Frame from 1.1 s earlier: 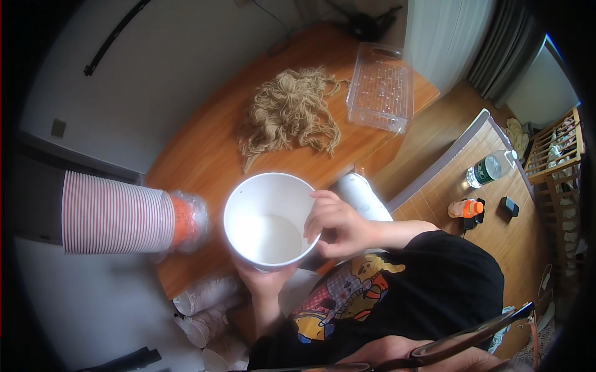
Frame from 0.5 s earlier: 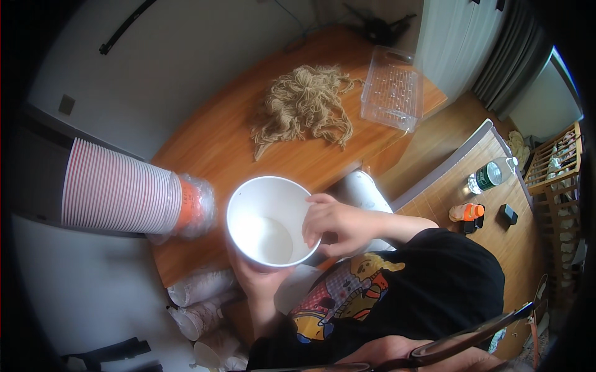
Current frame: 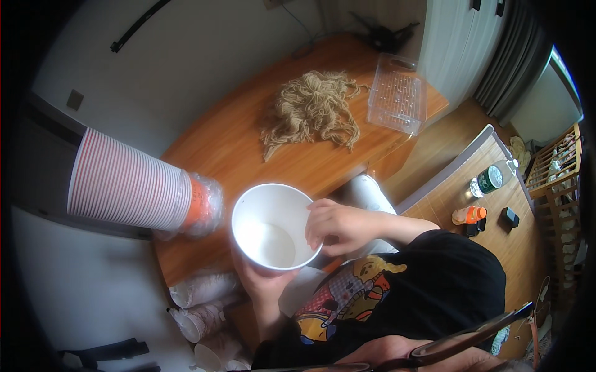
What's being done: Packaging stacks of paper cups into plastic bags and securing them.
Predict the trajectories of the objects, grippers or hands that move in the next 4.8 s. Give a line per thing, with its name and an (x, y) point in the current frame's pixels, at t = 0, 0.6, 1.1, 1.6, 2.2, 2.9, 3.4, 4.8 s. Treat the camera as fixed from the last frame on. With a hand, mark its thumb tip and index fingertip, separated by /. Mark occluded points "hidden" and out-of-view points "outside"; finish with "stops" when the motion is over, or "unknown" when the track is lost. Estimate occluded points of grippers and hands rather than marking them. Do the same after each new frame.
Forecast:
orange paper cup with white interior: (276, 228) (276, 230) (278, 230) (282, 230) (284, 232) (284, 232) (278, 231) (283, 240)
left hand: (301, 262)/(244, 241) (305, 265)/(239, 238) (306, 264)/(243, 237) (311, 268)/(247, 233) (324, 272)/(252, 222) (325, 274)/(254, 221) (307, 265)/(245, 239) (292, 257)/(245, 252)
right hand: (325, 251)/(319, 247) (324, 252)/(320, 248) (327, 251)/(320, 250) (331, 255)/(325, 253) stops

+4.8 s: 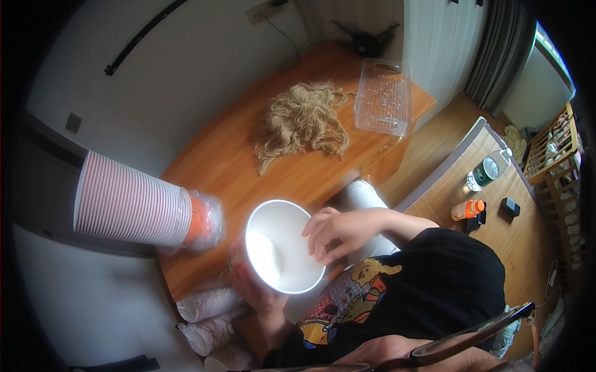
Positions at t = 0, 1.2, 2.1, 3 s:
orange paper cup with white interior: (281, 247) (276, 237) (284, 242) (283, 243)
left hand: (292, 264)/(245, 261) (305, 269)/(239, 244) (304, 270)/(247, 239) (303, 271)/(247, 239)
right hand: (330, 262)/(325, 259) (320, 255)/(311, 245) (316, 251)/(310, 243) (317, 252)/(315, 245)

